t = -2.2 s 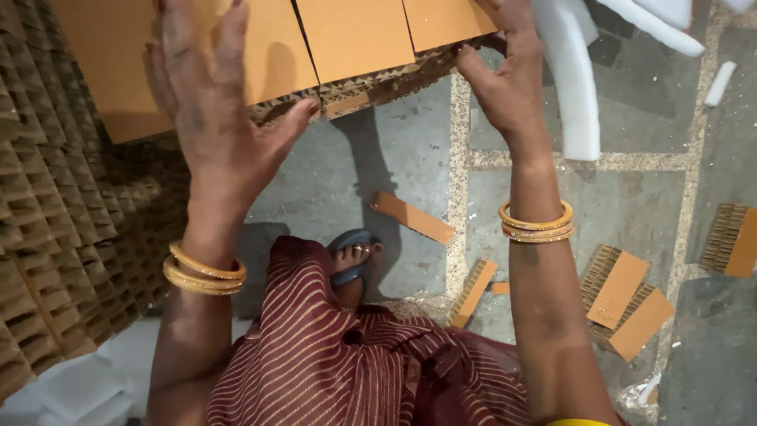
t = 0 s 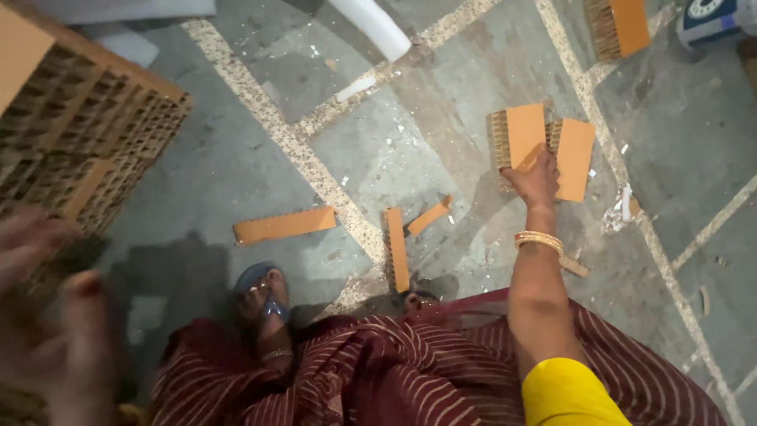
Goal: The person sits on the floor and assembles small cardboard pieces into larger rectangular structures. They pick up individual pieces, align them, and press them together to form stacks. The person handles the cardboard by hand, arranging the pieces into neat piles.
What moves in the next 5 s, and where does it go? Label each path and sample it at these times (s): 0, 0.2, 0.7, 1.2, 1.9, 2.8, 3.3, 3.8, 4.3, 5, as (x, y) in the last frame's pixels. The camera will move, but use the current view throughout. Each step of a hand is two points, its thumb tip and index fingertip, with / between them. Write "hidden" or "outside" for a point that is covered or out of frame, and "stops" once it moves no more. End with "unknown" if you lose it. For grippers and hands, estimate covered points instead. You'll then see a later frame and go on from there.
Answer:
orange honeycomb cardboard block: (519, 142) (491, 135) (322, 160) (326, 166) (288, 179) outside outside outside outside outside
orange honeycomb cardboard block: (571, 159) (571, 159) (571, 159) (571, 159) (470, 108) (404, 117) (404, 117) (406, 117) (406, 117) (409, 103)
left hand: (136, 257)/(98, 237) (250, 238)/(238, 198) (300, 200)/(292, 161) (301, 207)/(309, 179) (265, 301)/(199, 186) outside outside outside outside outside
right hand: (501, 171)/(546, 142) (476, 160)/(497, 138) (375, 203)/(351, 164) (473, 148)/(515, 120) (464, 134)/(485, 109) (401, 147)/(440, 109) (400, 149)/(439, 111) (401, 148)/(439, 110) (400, 149)/(439, 110) (413, 126)/(436, 100)

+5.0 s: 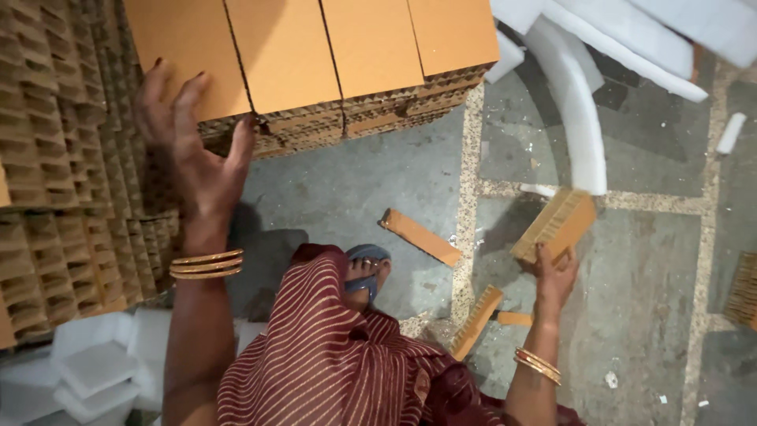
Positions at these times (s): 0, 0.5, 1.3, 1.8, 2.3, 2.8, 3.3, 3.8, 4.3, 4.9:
orange honeycomb cardboard block: (189, 57) (206, 71) (206, 71) (206, 71) (206, 71) (206, 71) (206, 71) (206, 71) hidden hidden
orange honeycomb cardboard block: (556, 227) (535, 62) (469, 27) (474, 21) (474, 21) (474, 21) (474, 21) (474, 21) hidden hidden
narrow honeycomb cardboard strip: (477, 322) (477, 322) (477, 322) (477, 322) (477, 322) (477, 322) (477, 322) (477, 322) (477, 322) (485, 308)
left hand: (247, 124)/(208, 87) (246, 132)/(207, 92) (256, 131)/(210, 89) (255, 130)/(205, 86) (255, 130)/(206, 86) (257, 133)/(205, 91) (251, 137)/(202, 93) (226, 139)/(213, 125) (491, 224)/(540, 210) (591, 354)/(627, 370)
right hand: (540, 244)/(568, 240) (510, 104)/(580, 37) (467, 16)/outside (394, 141)/(396, 119) (378, 128)/(379, 108) (366, 137)/(365, 116) (334, 152)/(334, 124) (516, 244)/(505, 224) (565, 308)/(576, 296) (437, 297)/(471, 272)

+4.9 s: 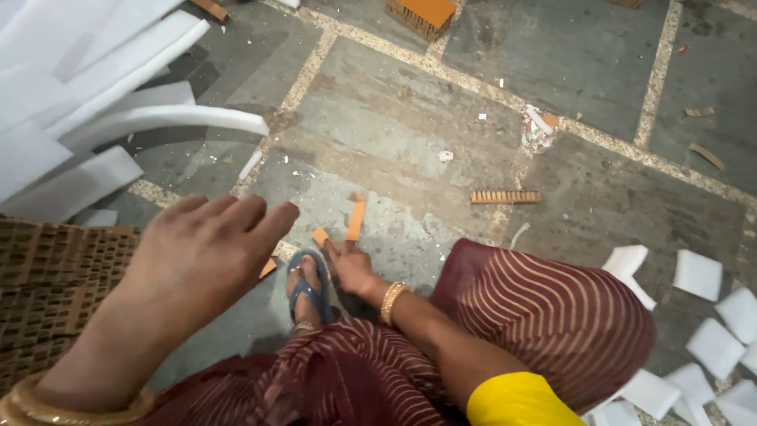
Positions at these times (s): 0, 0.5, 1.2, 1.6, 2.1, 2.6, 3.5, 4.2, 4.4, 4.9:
narrow honeycomb cardboard strip: (329, 248) (381, 176) (438, 161) (423, 182) (290, 83) (344, 71) (350, 144) (351, 163) (352, 164) (355, 173)
left hand: (252, 233)/(279, 208) (202, 209)/(249, 177) (258, 310)/(261, 294) (255, 319)/(254, 301) (266, 162)/(267, 135) (346, 106)/(349, 93) (363, 160)/(370, 160) (374, 184)/(376, 182) (373, 184)/(373, 184) (372, 188)/(372, 188)
right hand: (338, 274)/(325, 236) (382, 181)/(387, 165) (449, 189)/(454, 166) (439, 197)/(440, 178) (328, 145)/(328, 107) (355, 139)/(364, 103) (362, 175)/(366, 154) (367, 194)/(371, 176) (365, 193)/(368, 178) (368, 196)/(366, 183)

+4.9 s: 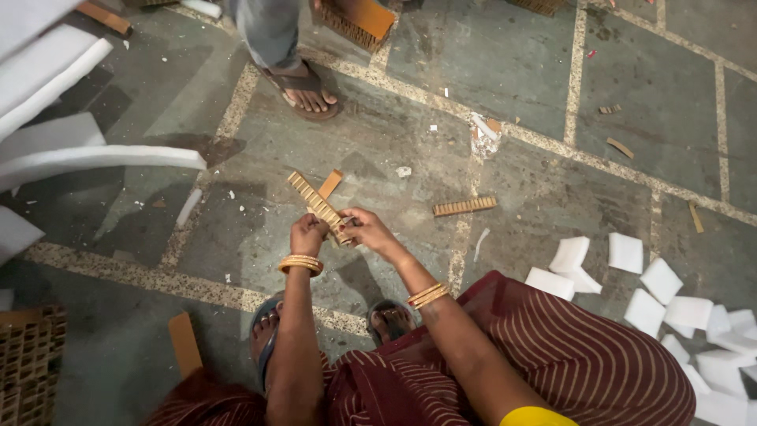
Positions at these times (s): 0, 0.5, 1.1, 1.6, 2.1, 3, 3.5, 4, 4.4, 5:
narrow honeycomb cardboard strip: (319, 208) (331, 216) (363, 196) (399, 193) (448, 196) (341, 193) (340, 198) stops
torn brown paper scrap: hidden hidden (356, 219) (379, 220) (300, 171) (309, 218) (304, 217) (311, 220) (318, 231) (318, 231)
left hand: (333, 213)/(333, 213) (332, 222)/(333, 220) (362, 224)/(368, 225) (377, 232)/(379, 234) (319, 199)/(323, 186) (307, 206)/(298, 199) (306, 218)/(296, 188) (312, 218)/(296, 189) (302, 220)/(295, 191) (300, 220)/(294, 197)
right hand: (331, 224)/(326, 210) (346, 222)/(338, 216) (392, 168)/(380, 171) (427, 157)/(415, 157) (474, 174)/(463, 179) (378, 176)/(372, 172) (374, 179)/(367, 175) stops

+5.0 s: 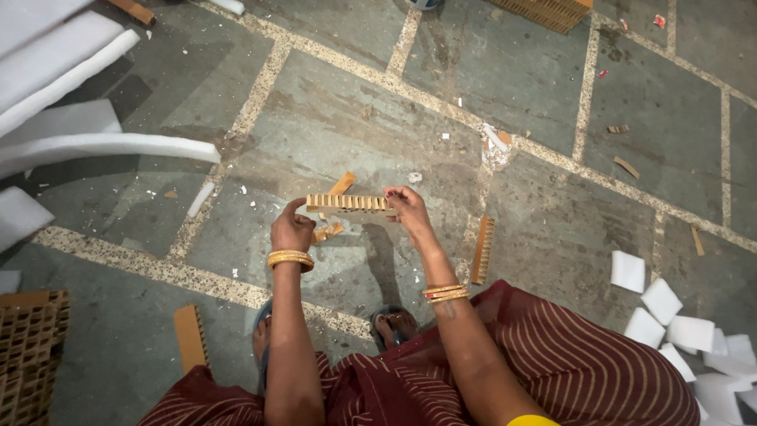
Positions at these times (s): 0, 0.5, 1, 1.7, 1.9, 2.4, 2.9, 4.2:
narrow honeycomb cardboard strip: (348, 204) (347, 204) (324, 194) (321, 201) (327, 200) (331, 206) (329, 195) (318, 171)
left hand: (308, 219)/(304, 196) (311, 211)/(304, 202) (331, 192)/(330, 196) (325, 194)/(328, 194) (328, 195)/(317, 187) (329, 200)/(320, 193) (339, 201)/(333, 192) (331, 190)/(323, 178)
right hand: (383, 187)/(377, 181) (380, 187)/(374, 183) (355, 202)/(349, 192) (338, 218)/(333, 205) (344, 217)/(338, 205) (351, 220)/(343, 205) (345, 214)/(338, 198) (328, 206)/(327, 187)

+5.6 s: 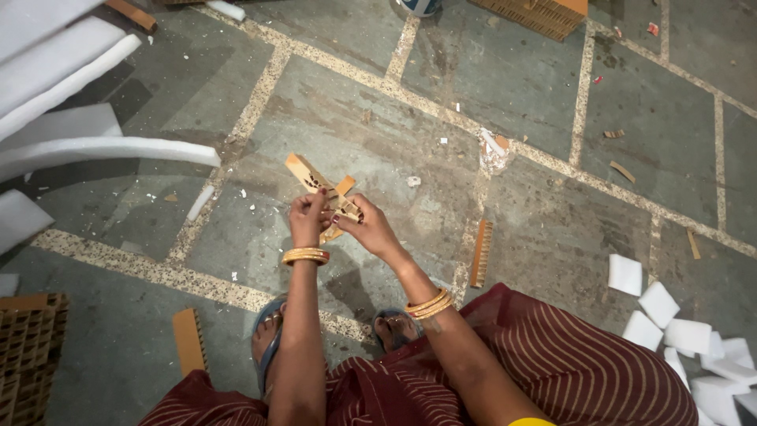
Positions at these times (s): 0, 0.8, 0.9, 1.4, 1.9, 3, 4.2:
left hand: (323, 179)/(319, 190) (325, 176)/(321, 184) (323, 178)/(320, 184) (322, 183)/(329, 184) (336, 191)/(331, 196) (332, 193)/(335, 202) (334, 196)/(335, 206)
right hand: (327, 216)/(333, 200) (323, 222)/(341, 213) (326, 222)/(337, 213) (330, 236)/(337, 223) (343, 234)/(342, 213) (331, 230)/(343, 220) (332, 233)/(347, 225)

